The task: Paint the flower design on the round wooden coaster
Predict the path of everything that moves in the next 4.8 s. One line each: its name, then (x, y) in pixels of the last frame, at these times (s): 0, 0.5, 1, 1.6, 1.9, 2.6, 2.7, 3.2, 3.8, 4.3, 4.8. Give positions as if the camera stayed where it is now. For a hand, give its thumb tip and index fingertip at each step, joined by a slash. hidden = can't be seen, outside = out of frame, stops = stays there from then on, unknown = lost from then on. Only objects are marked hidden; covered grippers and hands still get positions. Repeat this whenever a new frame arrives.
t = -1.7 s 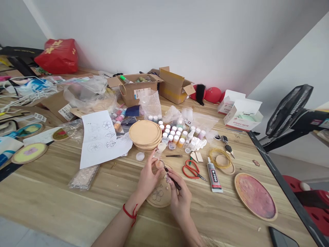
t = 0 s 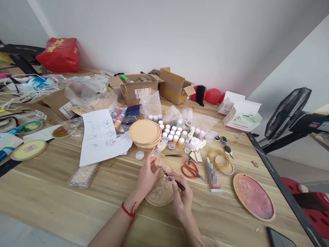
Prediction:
right hand: (173, 182)/(168, 179) (172, 181)/(167, 177) (171, 182)/(164, 178) (170, 182)/(164, 182) stops

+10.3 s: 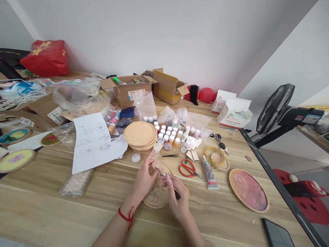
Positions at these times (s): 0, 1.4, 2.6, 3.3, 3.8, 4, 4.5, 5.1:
left hand: (157, 170)/(152, 152) (157, 170)/(154, 153) (156, 172)/(159, 155) stops

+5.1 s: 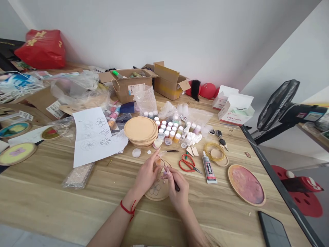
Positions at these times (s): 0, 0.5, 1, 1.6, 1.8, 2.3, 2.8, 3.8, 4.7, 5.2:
dark-handled metal palette knife: (172, 179) (164, 185) (168, 183) (172, 179) (168, 180) (175, 175) (178, 173) (176, 176) (171, 177) (175, 178)
right hand: (169, 175)/(162, 178) (161, 180)/(155, 182) (162, 180)/(157, 181) (168, 175)/(163, 181) (165, 176)/(162, 178) (173, 169)/(168, 175) (178, 169)/(174, 173) (174, 173)/(169, 178) (166, 175)/(164, 175) (170, 179)/(172, 177)

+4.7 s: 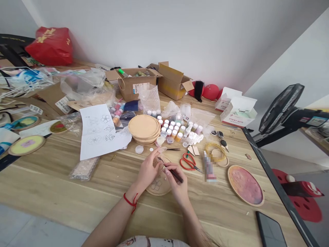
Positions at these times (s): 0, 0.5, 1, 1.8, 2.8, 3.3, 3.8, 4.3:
dark-handled metal palette knife: (173, 173) (177, 174) (185, 180) (175, 183) (177, 182) stops
small orange paint jar: (159, 161) (161, 162) (166, 166) (165, 166) (162, 164) stops
left hand: (159, 162)/(160, 148) (162, 164)/(162, 149) (167, 169)/(169, 155) (165, 169)/(168, 154) (165, 168)/(166, 152) (165, 169)/(167, 153) (164, 167)/(166, 152) (164, 168)/(165, 152)
right hand: (168, 171)/(166, 171) (171, 175)/(174, 173) (177, 175)/(178, 182) (171, 175)/(169, 186) (174, 175)/(170, 184) (177, 177)/(170, 183) stops

